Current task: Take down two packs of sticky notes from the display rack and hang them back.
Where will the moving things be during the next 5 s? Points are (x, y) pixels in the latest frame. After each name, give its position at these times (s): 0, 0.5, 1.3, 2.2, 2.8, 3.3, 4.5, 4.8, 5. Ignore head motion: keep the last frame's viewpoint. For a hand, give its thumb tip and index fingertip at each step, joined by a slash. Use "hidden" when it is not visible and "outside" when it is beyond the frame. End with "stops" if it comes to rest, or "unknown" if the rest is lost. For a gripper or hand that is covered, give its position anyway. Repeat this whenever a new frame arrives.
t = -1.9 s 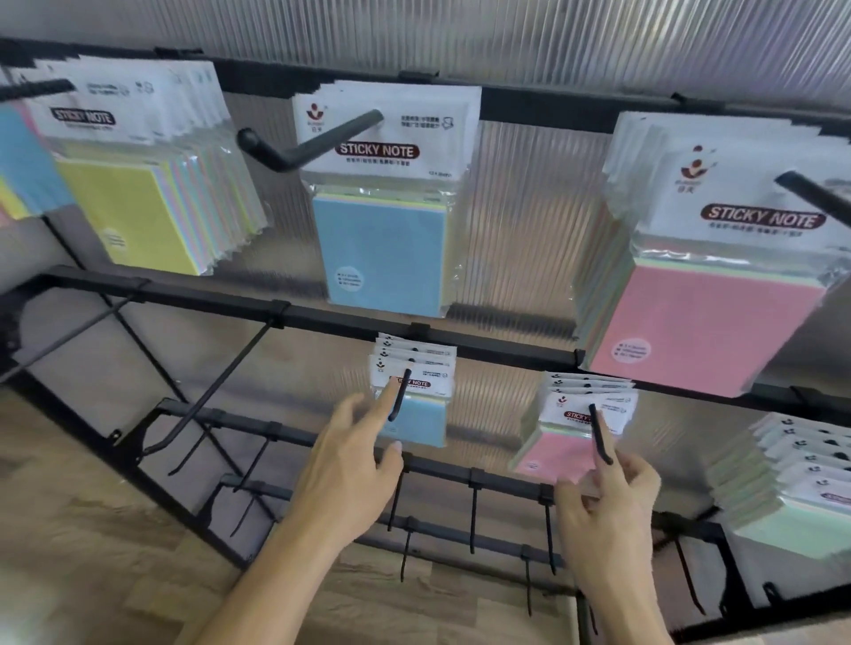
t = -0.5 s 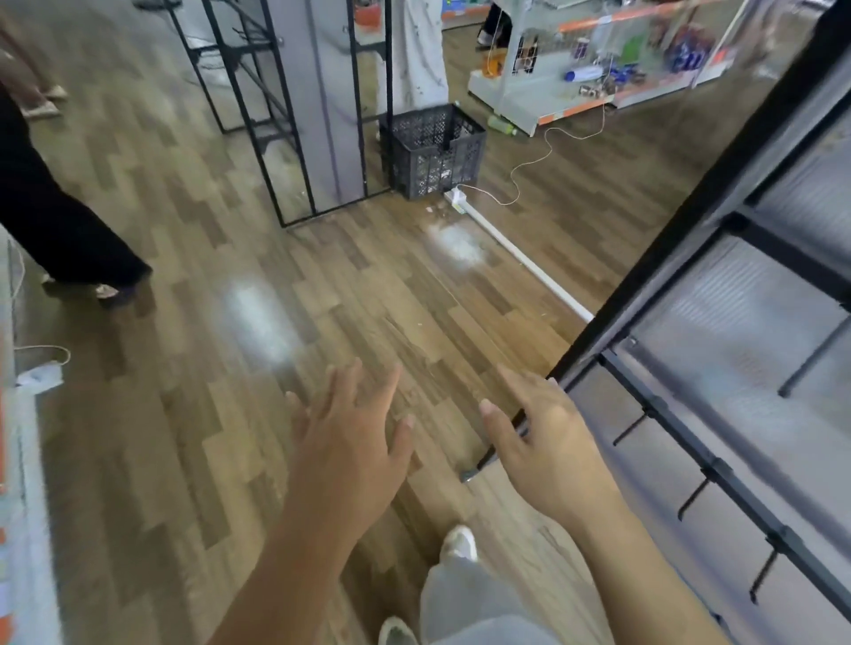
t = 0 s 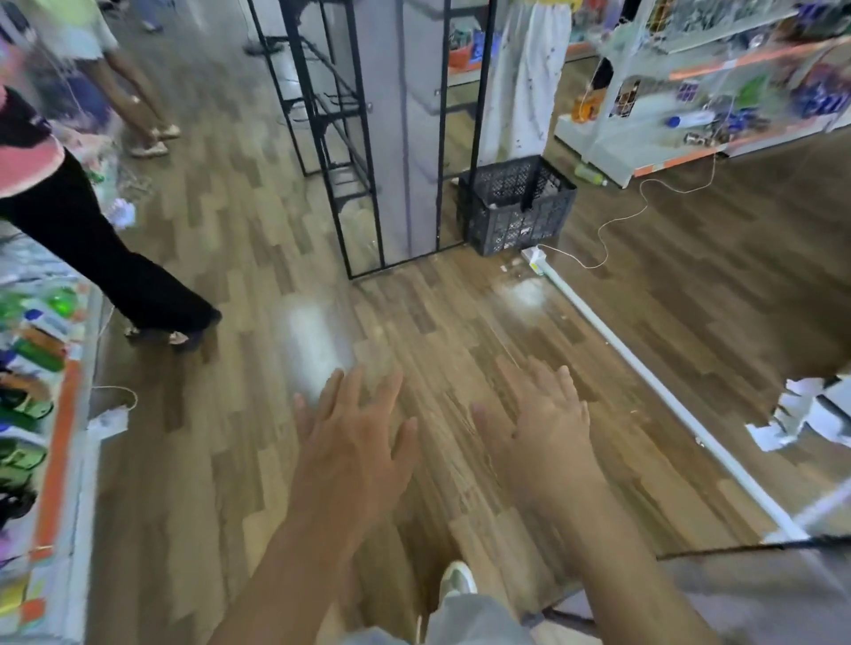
blue sticky note pack: hidden hidden outside outside outside outside (267, 1) (248, 14) (238, 25)
pink sticky note pack: hidden hidden (331, 3) (331, 3) (331, 3) (323, 7) outside (238, 38) (220, 46)
left hand: (413, 415)/(396, 360) (290, 228)/(280, 200) (232, 72)/(225, 59) outside outside outside outside outside (238, 8)/(240, 6)
right hand: (477, 393)/(500, 350) (340, 214)/(361, 193) (252, 71)/(262, 66) (245, 1)/outside outside outside outside (232, 24)/(234, 27) (216, 37)/(215, 31)

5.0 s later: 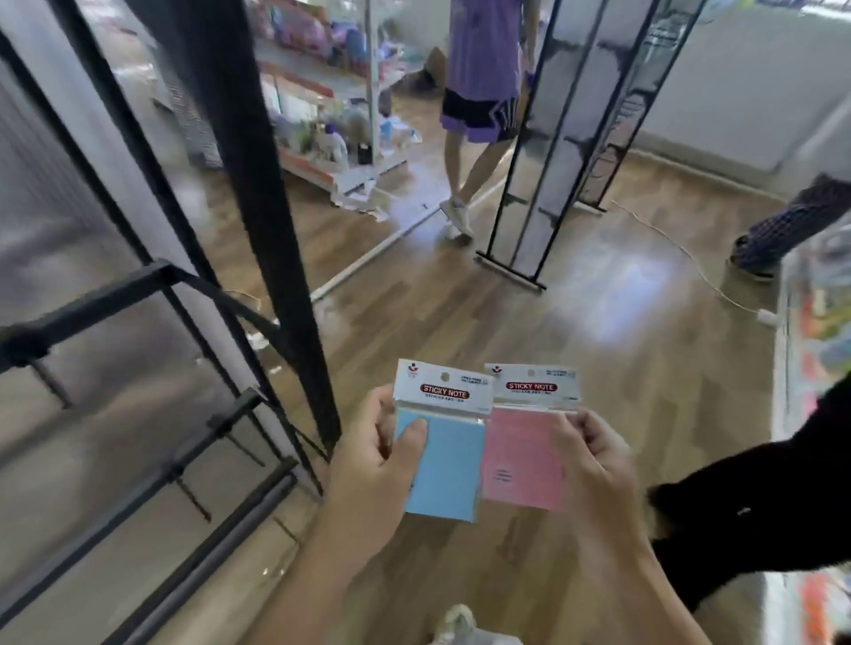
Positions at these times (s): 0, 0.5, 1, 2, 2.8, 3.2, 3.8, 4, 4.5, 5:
blue sticky note pack: (441, 440) (565, 294) (585, 168) (683, 86) (719, 52) (702, 42) (676, 43) (673, 40) (666, 41) (665, 40)
pink sticky note pack: (529, 438) (640, 311) (649, 189) (717, 103) (740, 64) (718, 50) (686, 44) (690, 38) (690, 36) (681, 39)
left hand: (426, 420)/(430, 398) (562, 274)/(556, 258) (586, 157)/(581, 141) (684, 80)/(683, 58) (720, 45)/(721, 42) (703, 36)/(700, 31) (675, 42)/(673, 30) (672, 43)/(673, 27) (667, 45)/(664, 30) (667, 45)/(662, 30)
right hand: (548, 411)/(536, 427) (663, 298)/(650, 298) (668, 177)/(662, 174) (724, 98)/(727, 93) (746, 63)/(746, 51) (720, 47)/(718, 40) (686, 41)/(686, 31) (690, 36)/(690, 25) (689, 35)/(692, 19) (681, 38)/(680, 24)

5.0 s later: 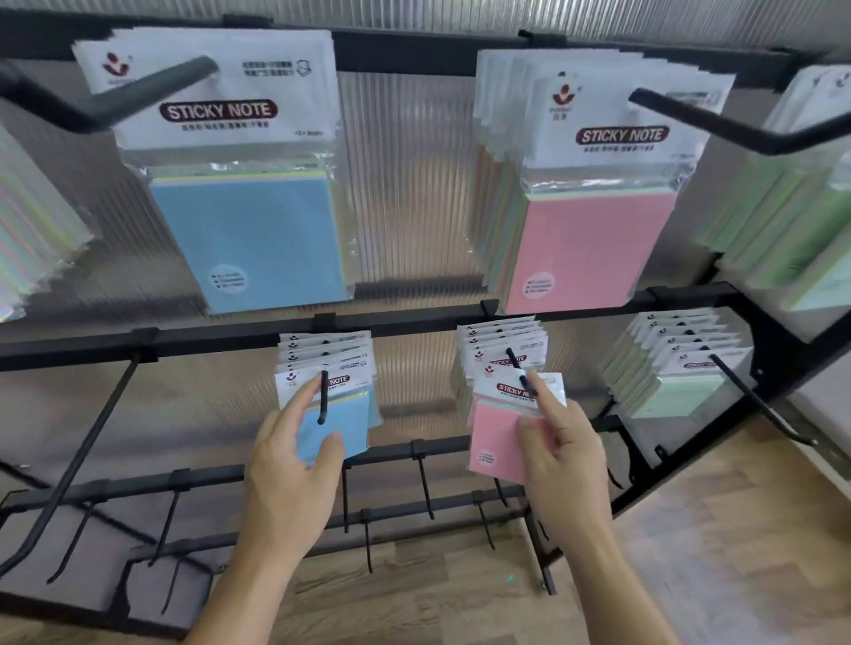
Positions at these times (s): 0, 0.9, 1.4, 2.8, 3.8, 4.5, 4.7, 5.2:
pink sticky note pack: (511, 426) (507, 387) (507, 387) hidden hidden hidden hidden hidden
left hand: (331, 433)/(322, 372) (324, 444)/(313, 391) (196, 563)/(172, 501) outside outside unknown
right hand: (525, 418)/(523, 369) (472, 451)/(489, 370) (273, 551)/(275, 496) outside outside unknown

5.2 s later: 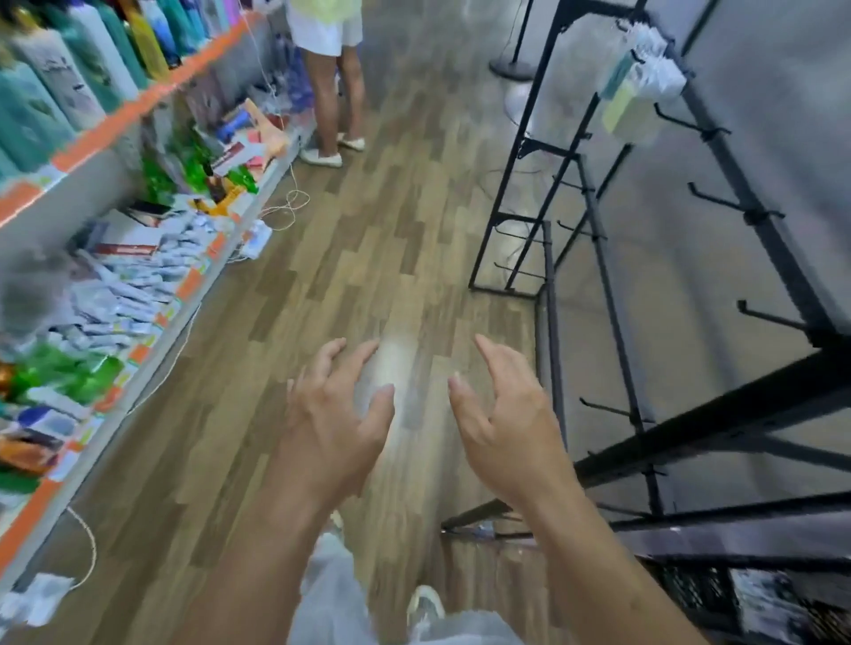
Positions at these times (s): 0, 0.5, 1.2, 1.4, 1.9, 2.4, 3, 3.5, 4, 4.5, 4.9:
multicolor striped sticky note pack: (613, 74) (613, 74) (613, 74) (613, 74) (613, 74) (615, 72) (611, 79) (592, 56) (565, 93) (540, 154) (509, 221)
yellow sticky note pack: (622, 101) (622, 101) (622, 101) (622, 101) (622, 101) (626, 110) (620, 103) (600, 82) (554, 113) (510, 164) (450, 251)
left hand: (393, 383)/(378, 342) (434, 206)/(443, 180) (543, 95)/(553, 79) (550, 78)/(561, 66) (569, 55)/(585, 45) (608, 54)/(623, 26) (610, 46)/(617, 40) (600, 13)/(612, 1) (580, 54)/(581, 44) (560, 116)/(566, 106) (533, 181)/(540, 175)
right hand: (455, 372)/(478, 326) (516, 218)/(548, 206) (590, 103)/(616, 104) (590, 92)/(618, 94) (598, 78)/(624, 85) (636, 85)/(646, 95) (627, 81)/(615, 91) (620, 55)/(616, 59) (578, 91)/(576, 92) (519, 152)/(538, 144) (451, 238)/(472, 247)

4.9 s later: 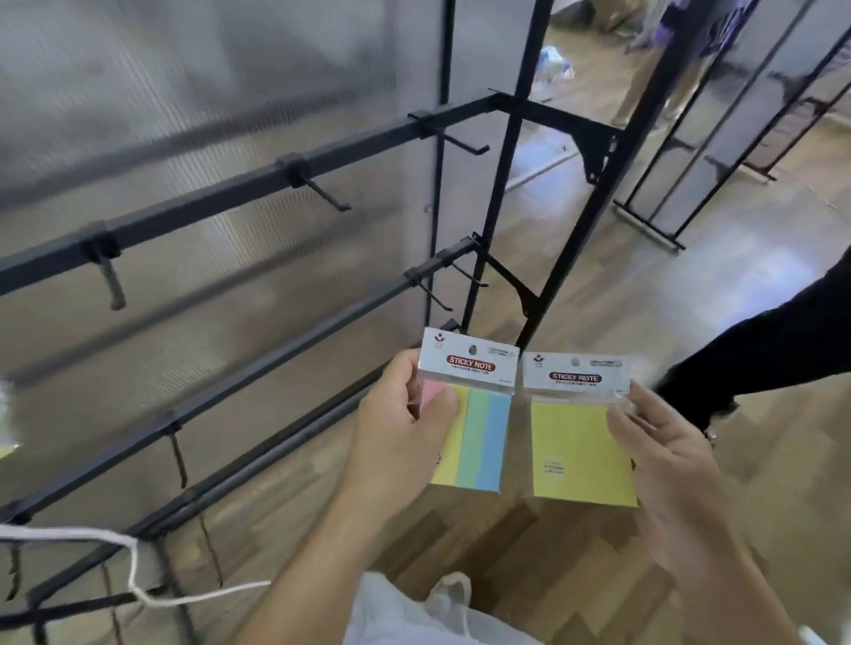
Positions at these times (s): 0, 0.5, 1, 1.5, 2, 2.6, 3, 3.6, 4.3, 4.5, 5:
multicolor striped sticky note pack: (465, 412) (658, 298) (721, 212) (744, 150) (728, 57) (814, 21) outside outside outside outside outside
yellow sticky note pack: (580, 431) (730, 329) (754, 231) (764, 166) (779, 101) (839, 81) outside outside outside outside outside
left hand: (448, 387)/(459, 367) (668, 262)/(674, 254) (736, 185)/(740, 174) (758, 122)/(757, 116) (736, 34)/(745, 24) outside outside outside outside outside outside
right hand: (609, 411)/(598, 377) (778, 299)/(782, 274) (807, 197)/(808, 178) (813, 129)/(807, 109) (811, 62)/(818, 48) outside outside outside outside outside outside

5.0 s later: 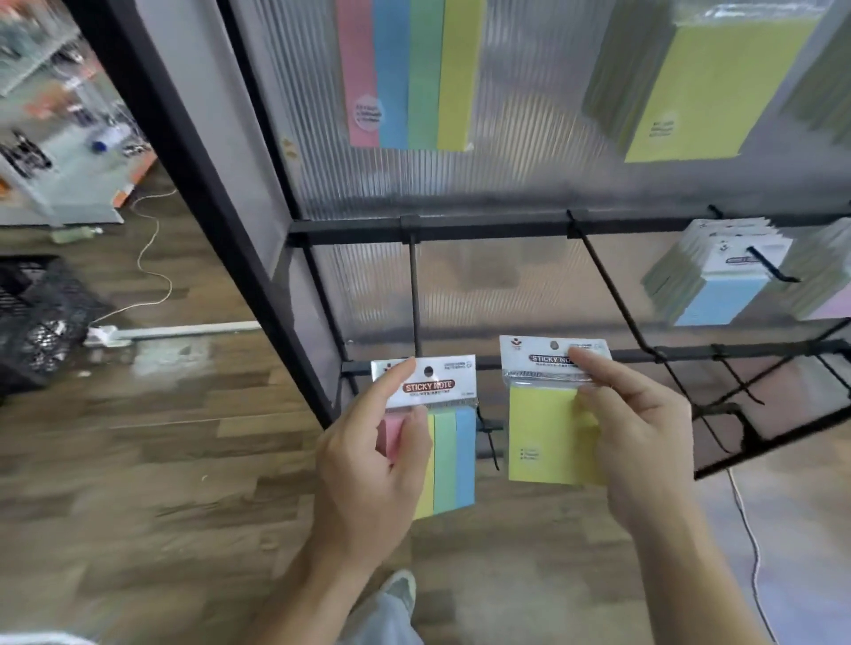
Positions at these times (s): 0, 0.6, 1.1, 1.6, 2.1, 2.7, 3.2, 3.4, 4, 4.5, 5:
multicolor striped sticky note pack: (432, 434) (425, 400) (426, 373) (425, 345) (419, 292) (421, 288) (421, 288) (421, 288) hidden hidden hidden
yellow sticky note pack: (553, 411) (609, 399) (608, 407) (584, 363) (576, 298) (567, 294) (567, 294) hidden hidden hidden hidden
left hand: (418, 411)/(424, 365) (406, 391)/(408, 345) (418, 392)/(405, 334) (433, 374)/(403, 302) (422, 325)/(400, 249) (403, 384)/(378, 320) (280, 547)/(256, 492) (211, 542)/(190, 491) outside outside outside
right hand: (583, 388)/(571, 348) (668, 395)/(673, 341) (671, 404)/(672, 356) (628, 377)/(628, 315) (588, 317)/(590, 250) (517, 375)/(515, 322) (365, 501)/(349, 465) (288, 507)/(276, 464) outside outside outside

